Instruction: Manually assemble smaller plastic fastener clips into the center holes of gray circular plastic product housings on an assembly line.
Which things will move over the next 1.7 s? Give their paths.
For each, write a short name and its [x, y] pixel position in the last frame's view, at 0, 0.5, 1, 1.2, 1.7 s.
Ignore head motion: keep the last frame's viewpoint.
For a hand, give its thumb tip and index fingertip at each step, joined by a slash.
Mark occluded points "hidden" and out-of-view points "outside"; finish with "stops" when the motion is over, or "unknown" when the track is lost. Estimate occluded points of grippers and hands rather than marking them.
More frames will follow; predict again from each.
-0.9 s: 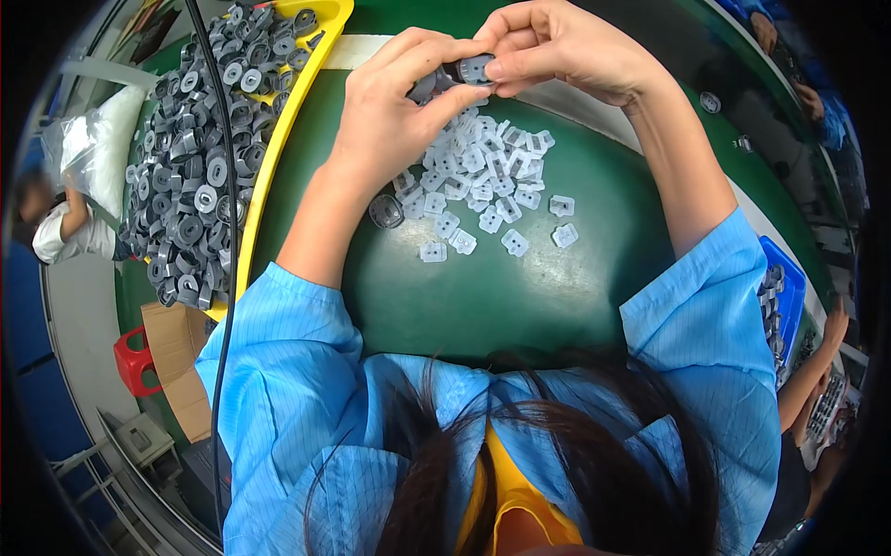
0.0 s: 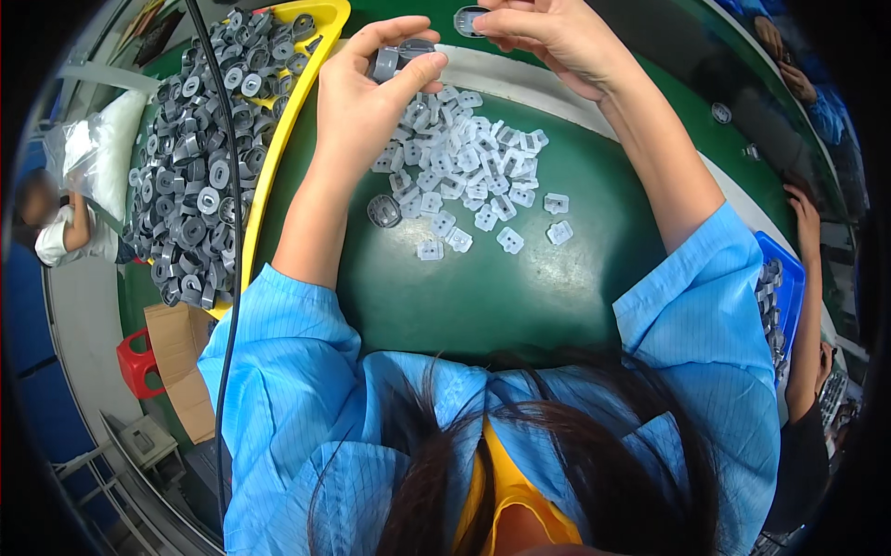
gray round housing with fitted clip: [471, 21] [452, 44] hidden hidden hidden
handful of gray round housings: [401, 58] [403, 69] [381, 61] [393, 58] [422, 69]
left hand: [438, 59]/[419, 19] [453, 71]/[436, 16] [411, 67]/[397, 40] [419, 69]/[400, 33] [462, 72]/[428, 42]
right hand: [469, 29]/[472, 12] [454, 45]/[455, 28] [525, 16]/outside [470, 92]/[451, 67] [443, 51]/[452, 49]

